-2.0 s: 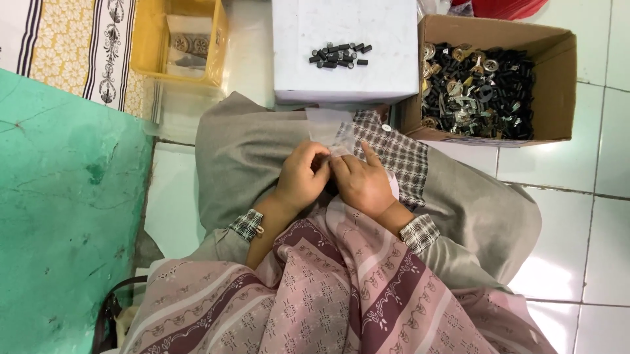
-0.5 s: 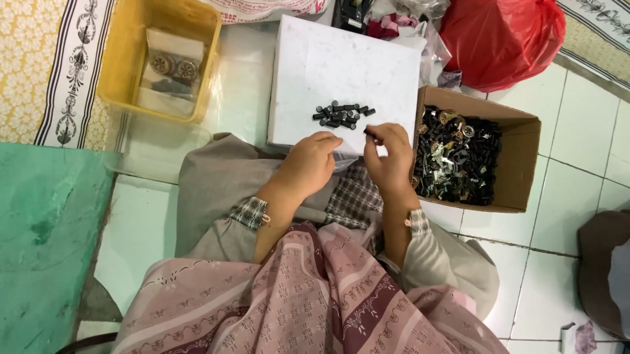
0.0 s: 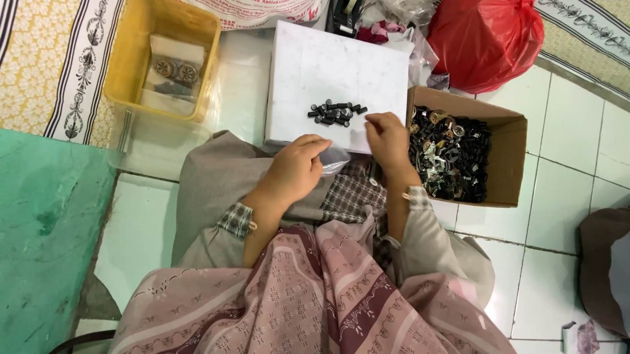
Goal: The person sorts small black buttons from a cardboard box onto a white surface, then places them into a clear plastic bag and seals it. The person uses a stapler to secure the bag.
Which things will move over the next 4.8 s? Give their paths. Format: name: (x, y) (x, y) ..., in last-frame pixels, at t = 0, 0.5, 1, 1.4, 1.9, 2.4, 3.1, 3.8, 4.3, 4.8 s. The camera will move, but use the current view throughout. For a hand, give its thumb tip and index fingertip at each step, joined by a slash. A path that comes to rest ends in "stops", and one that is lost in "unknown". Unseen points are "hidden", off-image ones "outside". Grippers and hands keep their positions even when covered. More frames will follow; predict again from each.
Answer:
clear plastic bag: (334, 160) (332, 161) (346, 168) (335, 165) (325, 159) (340, 169) (323, 172) (330, 164) (327, 162) (320, 166)
left hand: (317, 155)/(330, 141) (318, 155)/(329, 144) (329, 162)/(347, 147) (315, 161)/(331, 147) (307, 152)/(320, 141) (322, 170)/(337, 155) (313, 166)/(326, 153) (311, 162)/(326, 149) (308, 159)/(321, 146) (314, 159)/(325, 147)
right hand: (367, 124)/(367, 117) (349, 132)/(352, 128) (362, 134)/(364, 125) (366, 113)/(362, 107) (357, 117)/(350, 113) (353, 125)/(354, 120) (325, 172)/(322, 166) (355, 108)/(349, 101) (357, 113)/(356, 110) (323, 164)/(321, 159)

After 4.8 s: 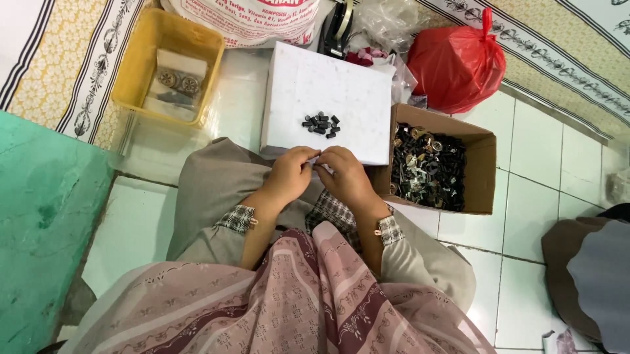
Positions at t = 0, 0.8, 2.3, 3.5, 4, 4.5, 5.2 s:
clear plastic bag: (315, 169) (325, 171) (324, 169) (321, 180) (326, 172) stops
left hand: (309, 162)/(319, 152) (308, 169)/(322, 157) (309, 167)/(322, 155) (303, 176)/(318, 166) (310, 167)/(324, 157) stops
right hand: (318, 167)/(316, 161) (341, 119)/(342, 110) (350, 116)/(350, 107) (351, 126)/(344, 122) (340, 128)/(337, 122) (334, 124)/(333, 115) (334, 125)/(337, 122)

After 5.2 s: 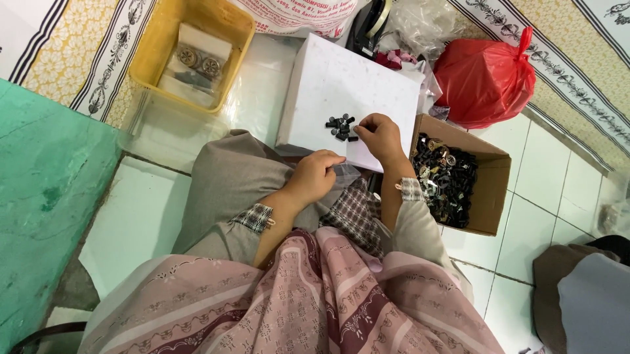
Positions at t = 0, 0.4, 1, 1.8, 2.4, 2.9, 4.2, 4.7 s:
clear plastic bag: (345, 176) (335, 174) (359, 183) (354, 189) (360, 185) (356, 182) (333, 180) (366, 168)
left hand: (332, 168)/(345, 159) (327, 163)/(340, 152) (346, 178)/(368, 169) (339, 181)/(357, 177) (336, 176)/(358, 166) (331, 174)/(354, 161) (323, 167)/(338, 153) (340, 155)/(365, 141)
right hand: (357, 131)/(360, 127) (336, 171)/(336, 165) (363, 191)/(361, 185) (364, 195)/(364, 194) (353, 142)/(350, 135) (353, 141)/(347, 138) (349, 173)/(352, 176) (346, 154)/(347, 148)

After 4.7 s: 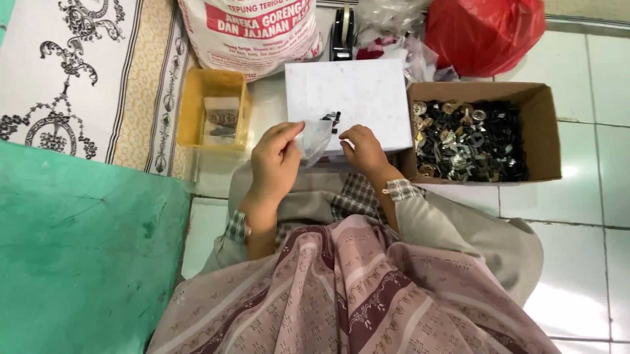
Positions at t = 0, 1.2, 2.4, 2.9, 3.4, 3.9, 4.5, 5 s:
clear plastic bag: (313, 143) (312, 150) (335, 169) (335, 159) (327, 155) (331, 164) (342, 166) (335, 181)
left hand: (289, 140)/(301, 123) (290, 151)/(298, 134) (330, 166)/(337, 150) (320, 163)/(328, 145) (311, 160)/(319, 142) (321, 156)/(327, 139) (331, 172)/(344, 155) (316, 197)/(326, 181)
right hand: (343, 142)/(340, 137) (329, 139)/(329, 134) (337, 163)/(336, 161) (347, 113)/(343, 102) (341, 113)/(338, 110) (336, 151)/(334, 154) (343, 169)/(336, 172) (341, 127)/(335, 120)

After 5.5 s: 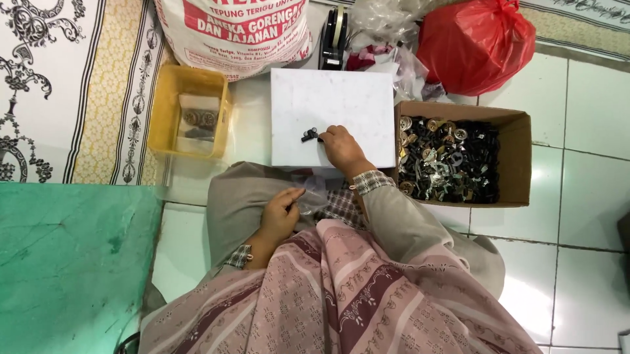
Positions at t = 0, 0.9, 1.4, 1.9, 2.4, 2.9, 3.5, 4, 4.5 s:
clear plastic bag: (312, 199) (327, 191) (327, 199) (311, 199) (315, 198) (313, 190) stops
bunch of small black buttons: (310, 135) (310, 135) (310, 135) (310, 135) (310, 135) (310, 135) (310, 135) (309, 136) (320, 163)
left hand: (294, 204)/(304, 189) (318, 185)/(327, 170) (310, 200)/(324, 184) (295, 204)/(306, 187) (301, 200)/(311, 183) (296, 193)/(305, 175) (299, 193)/(305, 175) (299, 194)/(307, 176) (302, 186)/(309, 168)
right hand: (325, 139)/(323, 137) (336, 181)/(331, 184) (345, 142)/(341, 137) (321, 137)/(318, 126) (323, 136)/(321, 130) (321, 147)/(321, 144) (313, 140)/(307, 129) (315, 135)/(310, 135) (316, 168)/(312, 161)

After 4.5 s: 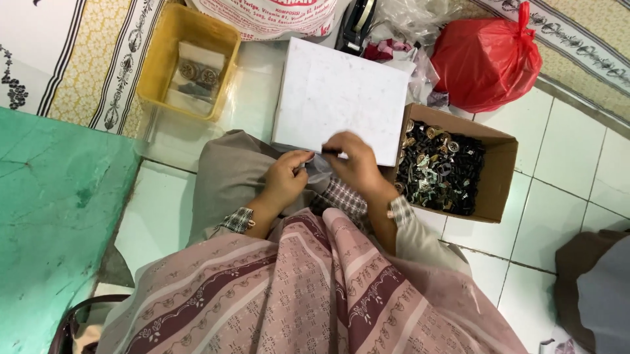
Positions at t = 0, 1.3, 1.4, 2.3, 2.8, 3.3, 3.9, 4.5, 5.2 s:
clear plastic bag: (318, 173) (369, 173) (374, 178) (360, 200) (365, 101) (347, 126) (342, 129) (344, 135) (345, 143)
bunch of small black buttons: (329, 150) hidden hidden hidden (369, 89) (352, 105) (349, 107) (349, 110) (350, 115)
left hand: (303, 170)/(314, 153) (367, 190)/(370, 152) (372, 178)/(370, 168) (375, 191)/(374, 180) (360, 120)/(361, 117) (326, 163)/(329, 161) (326, 165)/(327, 164) (325, 172)/(327, 170) (327, 180)/(328, 183)
right hand: (323, 154)/(321, 147) (397, 179)/(389, 181) (400, 183)/(394, 181) (379, 181)/(373, 167) (375, 129)/(380, 125) (346, 169)/(349, 168) (345, 172)/(348, 166) (355, 176)/(354, 169) (353, 188)/(355, 184)

